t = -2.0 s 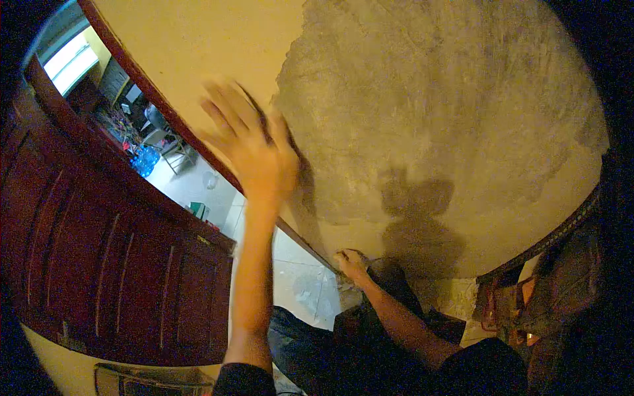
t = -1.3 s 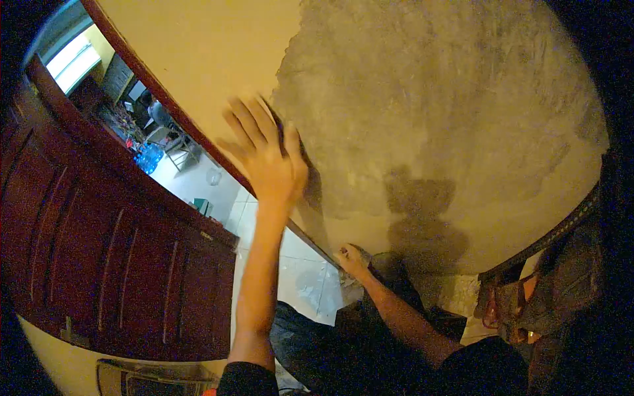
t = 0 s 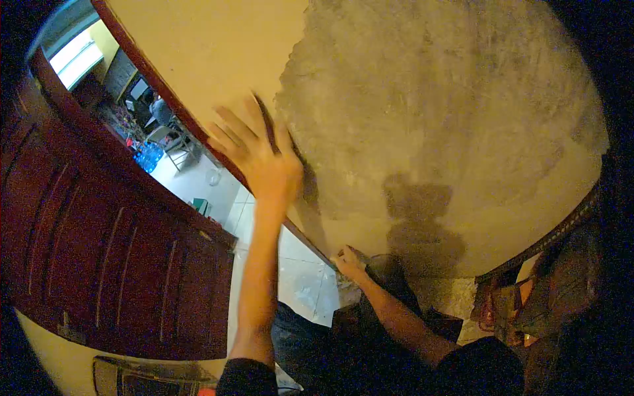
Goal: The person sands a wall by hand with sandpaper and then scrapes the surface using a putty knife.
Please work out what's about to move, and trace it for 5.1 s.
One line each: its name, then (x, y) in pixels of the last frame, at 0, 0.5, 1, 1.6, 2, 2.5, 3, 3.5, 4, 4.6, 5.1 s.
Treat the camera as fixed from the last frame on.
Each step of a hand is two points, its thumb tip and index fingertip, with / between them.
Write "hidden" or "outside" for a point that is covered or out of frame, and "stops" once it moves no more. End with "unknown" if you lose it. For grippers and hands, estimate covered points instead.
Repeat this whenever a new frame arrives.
folded brown sandpaper: (263, 121) (202, 46) (268, 153) (273, 153) (207, 32) (211, 61) (250, 129) (265, 127) (209, 58) (215, 54) (268, 132)
left hand: (281, 127)/(251, 97) (230, 59)/(204, 29) (280, 151)/(251, 127) (290, 154)/(262, 128) (229, 34)/(192, 6) (232, 59)/(196, 32) (265, 126)/(235, 102) (287, 131)/(245, 109) (236, 63)/(197, 36) (243, 54)/(191, 39) (279, 134)/(250, 103)

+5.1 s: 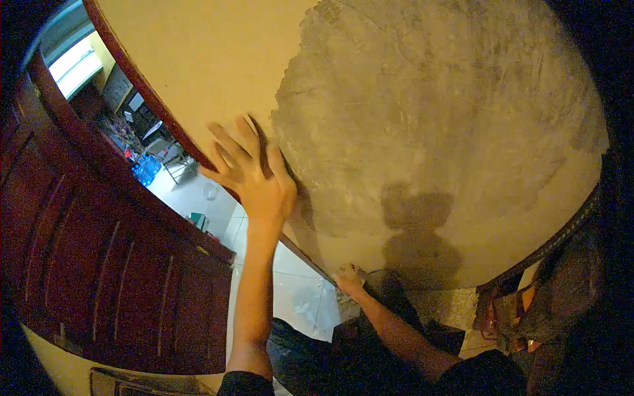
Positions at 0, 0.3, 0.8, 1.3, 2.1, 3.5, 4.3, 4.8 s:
folded brown sandpaper: (258, 145) (195, 72) (193, 71) (268, 156) (311, 266) (322, 276) (328, 278) (328, 278)
left hand: (270, 147)/(239, 114) (222, 78)/(184, 49) (218, 70)/(176, 50) (281, 156)/(250, 126) (314, 271)/(311, 255) (315, 283)/(310, 282) (317, 282)/(319, 280) (316, 280)/(320, 277)
right hand: (334, 275)/(341, 265) (332, 278)/(340, 268) (342, 276)/(349, 266) (332, 276)/(341, 267) (338, 274)/(343, 270) (331, 275)/(335, 275) (327, 279)/(326, 274) (329, 276)/(327, 278)

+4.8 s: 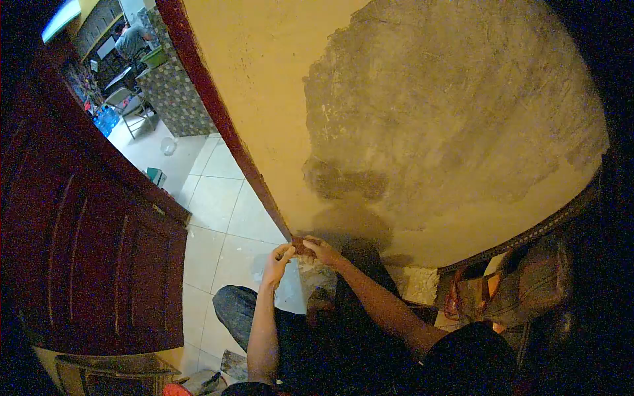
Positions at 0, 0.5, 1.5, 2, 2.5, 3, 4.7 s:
folded brown sandpaper: (302, 247) (303, 250) (302, 251) (298, 252) (316, 231) hidden outside
left hand: (293, 248)/(295, 245) (301, 254)/(301, 251) (299, 255)/(298, 251) (294, 252)/(289, 256) (292, 246)/(277, 234) (307, 238)/(298, 210) (304, 238)/(293, 211)
right hand: (303, 244)/(299, 246) (302, 246)/(297, 247) (299, 250)/(296, 249) (299, 247)/(296, 249) (311, 236)/(307, 223) unknown

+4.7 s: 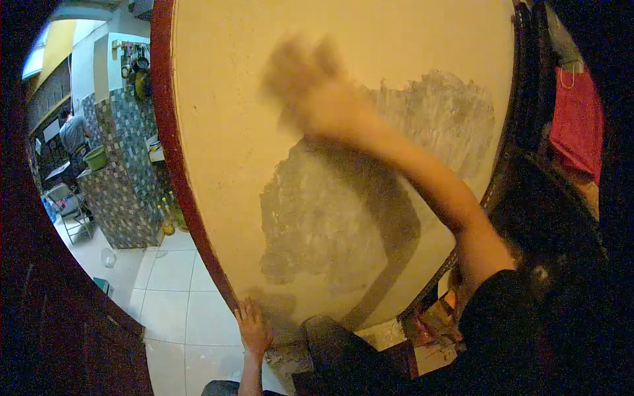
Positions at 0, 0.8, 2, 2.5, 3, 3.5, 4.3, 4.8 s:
folded brown sandpaper: (297, 79) (328, 71) (276, 333) (281, 336) stops
left hand: (269, 322)/(253, 300) (269, 324)/(253, 301) (267, 331)/(262, 326) (278, 336)/(270, 335) (278, 334)/(276, 336) (280, 333)/(278, 331) (277, 335)/(279, 332) (270, 331)/(274, 327)
right hand: (295, 85)/(284, 60) (316, 94)/(312, 65) (282, 334)/(276, 330) (283, 332)/(275, 334) (285, 330)/(282, 332) stops

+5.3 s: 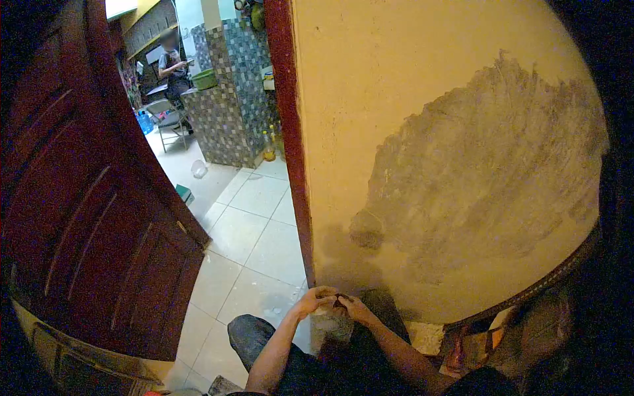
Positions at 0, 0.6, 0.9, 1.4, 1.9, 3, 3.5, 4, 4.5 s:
folded brown sandpaper: (338, 301) (336, 301) (340, 299) (341, 290) (444, 220) (491, 53) hidden hidden (557, 52)
left hand: (335, 297)/(337, 292) (335, 297)/(336, 290) (337, 292)/(338, 285) (336, 284)/(338, 280) (318, 272)/(314, 272) (331, 286)/(324, 262) stops
right hand: (339, 297)/(332, 298) (338, 299)/(333, 298) (342, 296)/(336, 295) (348, 290)/(346, 287) (447, 233)/(445, 202) (481, 82)/(466, 37) (449, 45)/outside unknown

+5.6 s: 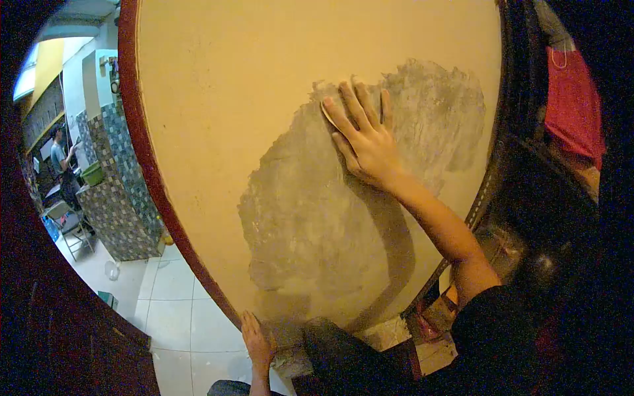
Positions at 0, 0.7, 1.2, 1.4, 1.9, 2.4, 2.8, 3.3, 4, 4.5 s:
folded brown sandpaper: (342, 112) (327, 97) (345, 99) (342, 100) (339, 103) (336, 91) (333, 92) (331, 86) (362, 105) (336, 103)
right hand: (335, 133)/(322, 101) (336, 108)/(320, 74) (360, 111)/(337, 80) (352, 113)/(330, 86) (336, 113)/(328, 87) (340, 105)/(325, 82) (339, 102)/(321, 80) (333, 99)/(320, 76) (370, 108)/(361, 80) (333, 109)/(328, 88)

